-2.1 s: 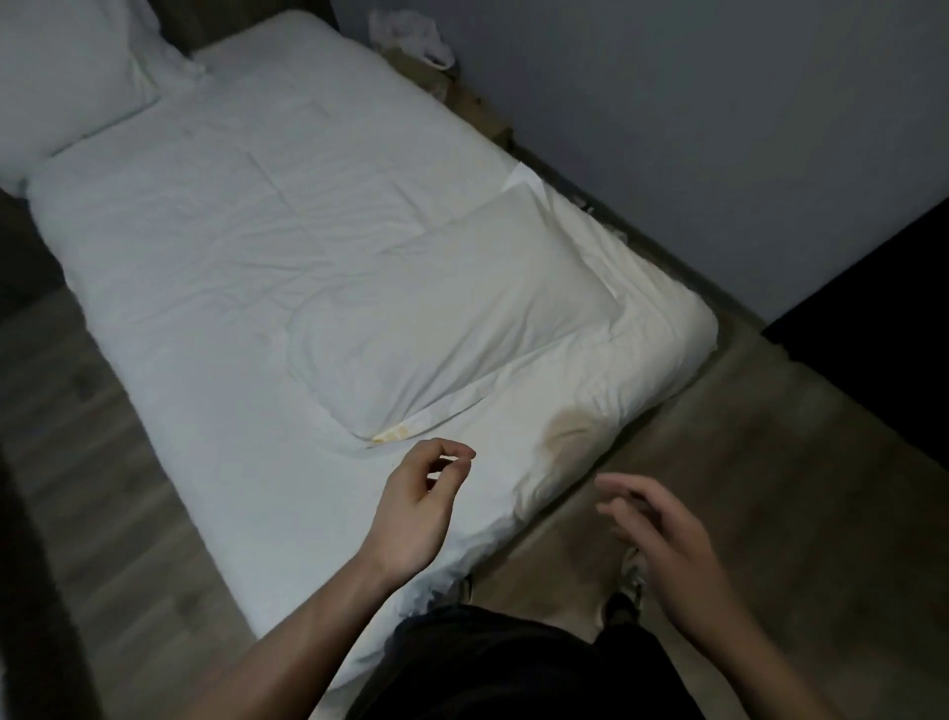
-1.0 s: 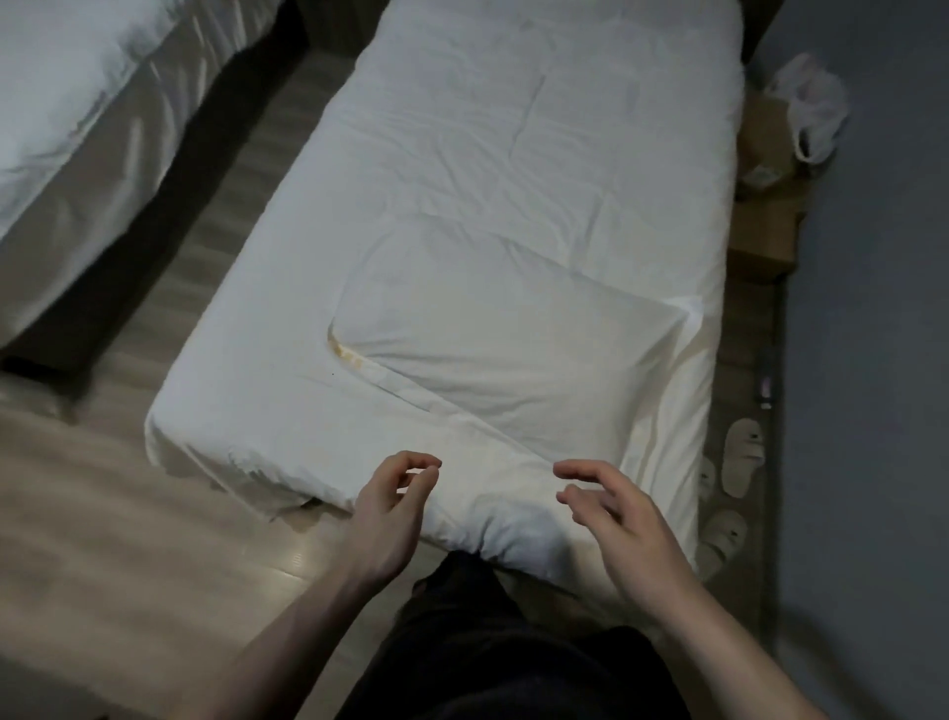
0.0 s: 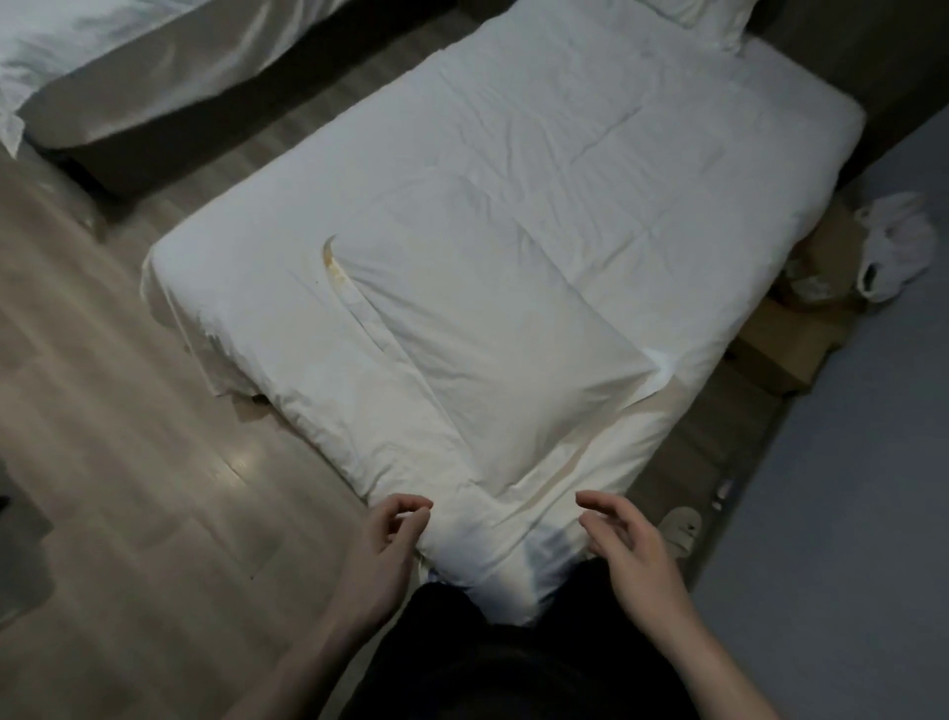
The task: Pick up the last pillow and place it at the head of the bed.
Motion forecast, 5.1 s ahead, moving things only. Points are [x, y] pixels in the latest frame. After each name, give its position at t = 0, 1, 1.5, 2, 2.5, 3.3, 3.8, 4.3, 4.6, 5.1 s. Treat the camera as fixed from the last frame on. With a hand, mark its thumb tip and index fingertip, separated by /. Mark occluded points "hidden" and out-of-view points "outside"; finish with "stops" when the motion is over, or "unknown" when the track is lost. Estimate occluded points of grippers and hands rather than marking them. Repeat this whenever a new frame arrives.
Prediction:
white pillow with gold logo: [482, 327] [482, 327] [482, 327] [506, 319] [633, 402] [750, 318] [846, 208] [864, 121] [818, 135] [794, 131]
left hand: [419, 514]/[432, 516] [610, 442]/[616, 435] [523, 392]/[490, 419] [535, 333]/[521, 357] [676, 383]/[662, 393] [838, 248]/[816, 244] [794, 157]/[762, 198] [693, 81]/[639, 111] [702, 78]/[695, 111] outside/[741, 4]
right hand: [582, 518]/[573, 499] [710, 375]/[700, 366] [658, 364]/[647, 359] [637, 322]/[634, 307] [679, 324]/[702, 350] [829, 200]/[816, 214] outside outside outside [945, 18]/[947, 31]

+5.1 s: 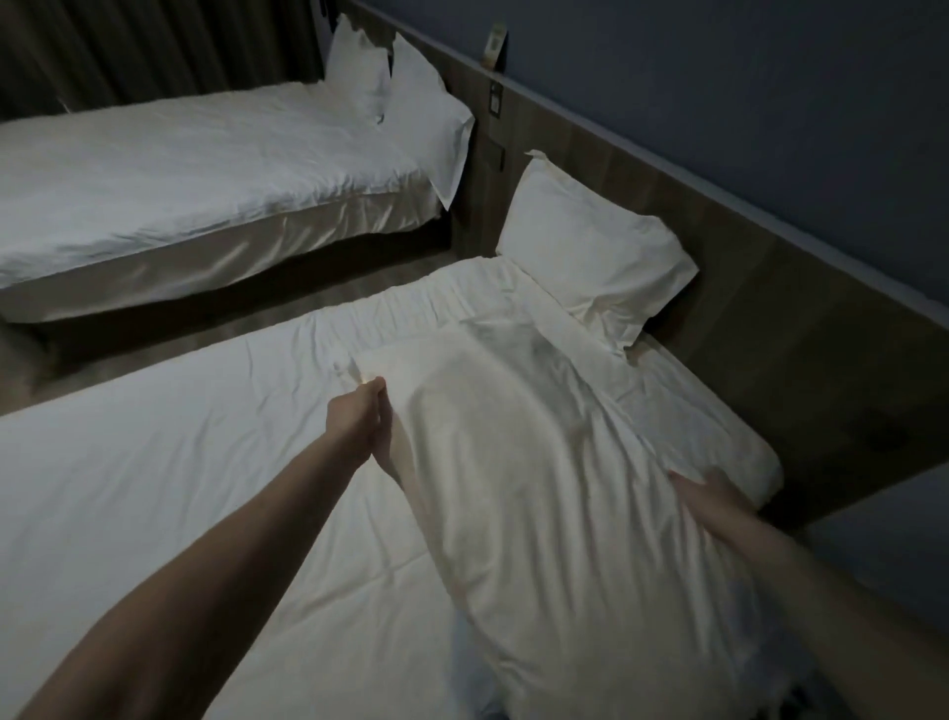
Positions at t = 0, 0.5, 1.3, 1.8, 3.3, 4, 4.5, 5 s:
white pillow with gold logo: [564, 512] [547, 503] [580, 497] [598, 467] [798, 380] [790, 392] [812, 409] [807, 423]
left hand: [384, 384]/[384, 401] [492, 366]/[483, 388] [461, 349]/[465, 363] [536, 374]/[543, 341] [795, 294]/[794, 288] [779, 308]/[757, 326] [791, 309]/[793, 328] [798, 321]/[789, 337]
right hand: [662, 470]/[699, 473] [579, 558]/[595, 498] [646, 449]/[641, 457] [650, 399]/[653, 405] [905, 341]/[900, 346] [899, 384]/[895, 395] [940, 392]/[937, 408] [879, 384]/[886, 386]

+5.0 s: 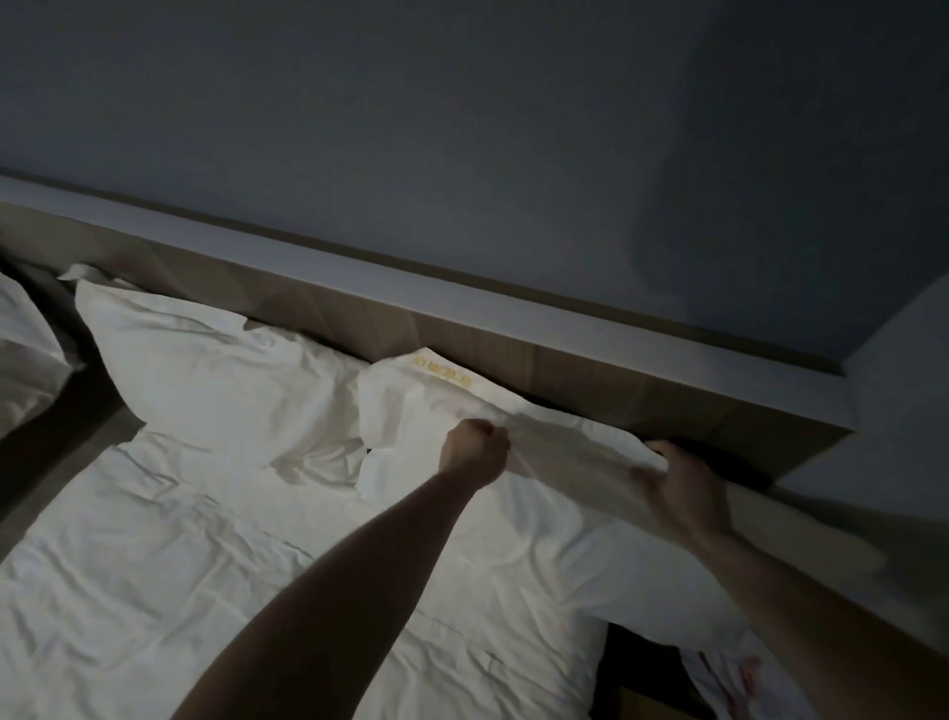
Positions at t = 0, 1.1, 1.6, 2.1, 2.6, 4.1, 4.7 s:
white pillow with gold logo: [593, 512] [575, 511] [581, 508] [524, 465] [524, 465] [505, 443] [575, 494]
left hand: [499, 432]/[503, 455] [421, 368]/[424, 357] [428, 365]/[396, 350] [352, 443]/[337, 416] [283, 445]/[255, 430] [313, 437]/[292, 404] [433, 395]/[400, 365]
right hand: [634, 469]/[643, 459] [567, 397]/[567, 397] [570, 411]/[564, 386] [455, 423]/[441, 398] [282, 384]/[306, 330] [343, 389]/[336, 358] [581, 462]/[599, 427]

